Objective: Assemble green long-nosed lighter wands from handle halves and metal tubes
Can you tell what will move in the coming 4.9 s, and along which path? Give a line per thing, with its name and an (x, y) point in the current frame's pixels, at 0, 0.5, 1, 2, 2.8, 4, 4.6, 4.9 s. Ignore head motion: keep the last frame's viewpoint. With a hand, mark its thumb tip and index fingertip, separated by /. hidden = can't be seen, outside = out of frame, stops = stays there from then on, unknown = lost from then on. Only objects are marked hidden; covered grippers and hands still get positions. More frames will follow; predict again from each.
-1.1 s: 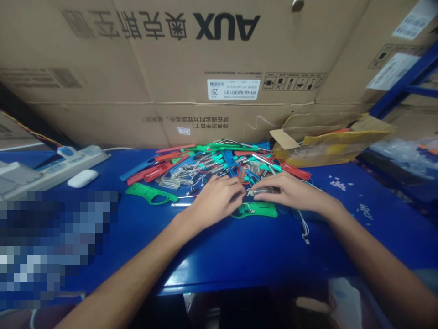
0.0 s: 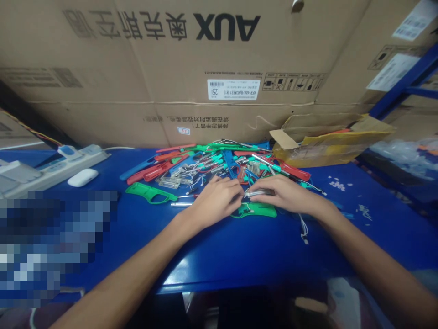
green handle half with internal fittings: (255, 209) (255, 209) (255, 209) (255, 209) (255, 209) (247, 211) stops
clear lighter fuel tank: (260, 193) (260, 194) (260, 196) (259, 198) (259, 198) (259, 200) (259, 204) (259, 207)
left hand: (242, 197)/(241, 200) (243, 199)/(241, 201) (242, 200)/(240, 204) (244, 204)/(241, 205) (244, 204)/(241, 206) (225, 210)/(224, 203) (226, 210)/(223, 207) (226, 210)/(223, 207)
right hand: (251, 199)/(247, 197) (252, 202)/(248, 200) (250, 203)/(246, 202) (250, 206)/(245, 203) (251, 206)/(246, 202) (252, 207)/(247, 204) (253, 213)/(250, 208) (253, 213)/(249, 210)

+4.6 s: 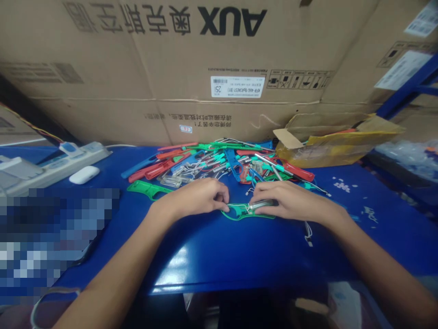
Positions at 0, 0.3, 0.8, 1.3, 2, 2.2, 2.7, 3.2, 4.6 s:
left hand: (228, 210)/(225, 207) (228, 210)/(225, 207) (228, 210)/(227, 206) (230, 207)/(227, 203) (222, 203)/(220, 207) (221, 203)/(220, 205) (224, 181)/(222, 182) (225, 177)/(225, 177) (228, 181)/(226, 183)
right hand: (256, 213)/(252, 209) (256, 213)/(251, 210) (256, 210)/(246, 203) (256, 207)/(249, 206) (250, 215)/(245, 212) (250, 213)/(244, 210) (267, 175)/(257, 168) (270, 181)/(264, 179) (278, 190)/(281, 188)

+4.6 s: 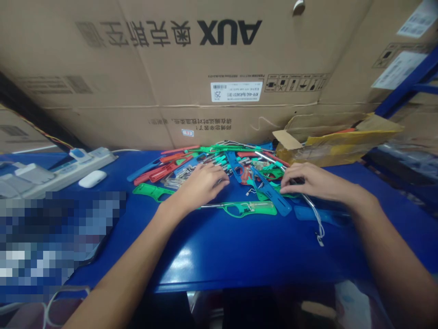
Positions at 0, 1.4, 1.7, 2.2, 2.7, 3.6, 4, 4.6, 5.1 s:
green handle cover half: (291, 190) (259, 183) (255, 188) (252, 204) (253, 208) stops
left hand: (229, 182)/(227, 185) (244, 198)/(243, 178) (243, 202)/(246, 181) (248, 221)/(246, 201) (249, 228)/(246, 205) (229, 214)/(229, 209) (227, 213)/(230, 208) (230, 217)/(229, 211) (243, 224)/(245, 206)
right hand: (278, 190)/(281, 189) (267, 199)/(264, 184) (269, 197)/(277, 198) (270, 214)/(263, 200) (266, 216)/(263, 204) (265, 216)/(262, 206) (265, 218)/(264, 209) (262, 215)/(261, 207) (255, 214)/(254, 205)

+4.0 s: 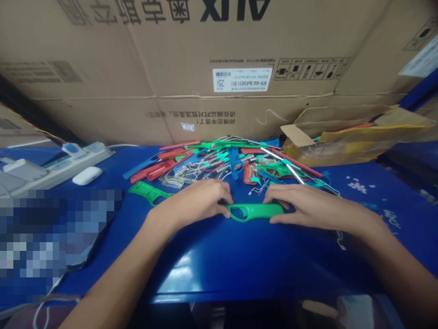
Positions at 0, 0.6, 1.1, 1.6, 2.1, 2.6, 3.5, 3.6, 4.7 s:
green handle half with internal fittings: (252, 215) (252, 215) (253, 214) (254, 212) (254, 212) (254, 212) (254, 212) (254, 212) (238, 237)
metal tube with teal collar: (196, 211) (196, 211) (196, 211) (196, 211) (196, 211) (196, 211) (196, 211) (196, 211) (182, 218)
green handle cover half: (255, 211) (256, 211) (258, 210) (258, 199) (277, 163) (282, 170) stops
green handle cover half: (153, 193) (153, 193) (153, 193) (153, 193) (153, 193) (149, 199) (272, 217) (290, 212) (239, 236)
left hand: (230, 215)/(233, 210) (233, 220)/(232, 213) (248, 228)/(250, 208) (257, 225)/(256, 190) (176, 180)/(174, 181) (165, 198)/(166, 199) (260, 229)/(254, 210) (261, 231)/(252, 207) (201, 230)/(213, 214)
right hand: (272, 222)/(271, 211) (269, 219)/(267, 209) (261, 218)/(259, 207) (266, 208)/(260, 195) (289, 163)/(285, 151) (338, 185)/(348, 146) (287, 224)/(282, 211) (295, 220)/(288, 210) (250, 247)/(245, 227)

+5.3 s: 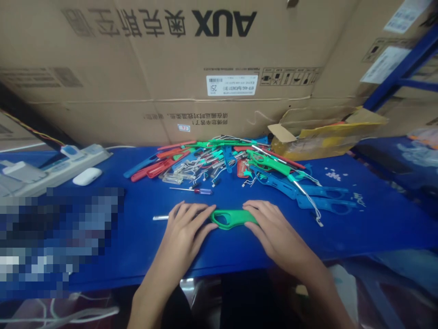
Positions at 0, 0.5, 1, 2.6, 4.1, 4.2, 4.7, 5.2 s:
metal tube with teal collar: (181, 218) (182, 219) (181, 219) (184, 210) (179, 227) stops
green handle cover half: (237, 218) (238, 218) (236, 217) (237, 216) (235, 223) (235, 222) (238, 219) (264, 195)
left hand: (213, 223)/(218, 207) (207, 218)/(220, 209) (205, 219)/(222, 209) (121, 240)/(125, 218) (203, 222)/(208, 221) (203, 223)/(208, 222) (200, 225)/(206, 204) (209, 149)/(208, 152)
right hand: (247, 222)/(240, 211) (248, 223)/(240, 209) (247, 225)/(237, 209) (245, 226)/(238, 211) (246, 229)/(239, 217) (246, 228)/(239, 215) (249, 223)/(241, 210) (268, 200)/(269, 191)

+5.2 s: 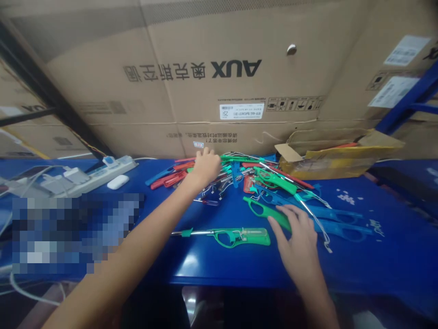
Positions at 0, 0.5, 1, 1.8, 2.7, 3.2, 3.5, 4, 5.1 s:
green handle cover half: (219, 158) (222, 155) (235, 214) (241, 231) (238, 236) (239, 235) (238, 237) (238, 239) (277, 218)
left hand: (219, 164)/(218, 167) (219, 143)/(219, 150) (230, 215)/(225, 224) (209, 233)/(216, 226) (210, 233)/(215, 232) (211, 233)/(215, 231) (209, 234)/(213, 232) (208, 233)/(214, 233) (239, 167)/(236, 165)
right hand: (272, 218)/(274, 209) (278, 217)/(278, 211) (242, 238)/(244, 217) (262, 239)/(255, 222) (256, 244)/(249, 231) (256, 241)/(248, 229) (255, 247)/(249, 233) (254, 249)/(252, 234) (282, 221)/(297, 214)

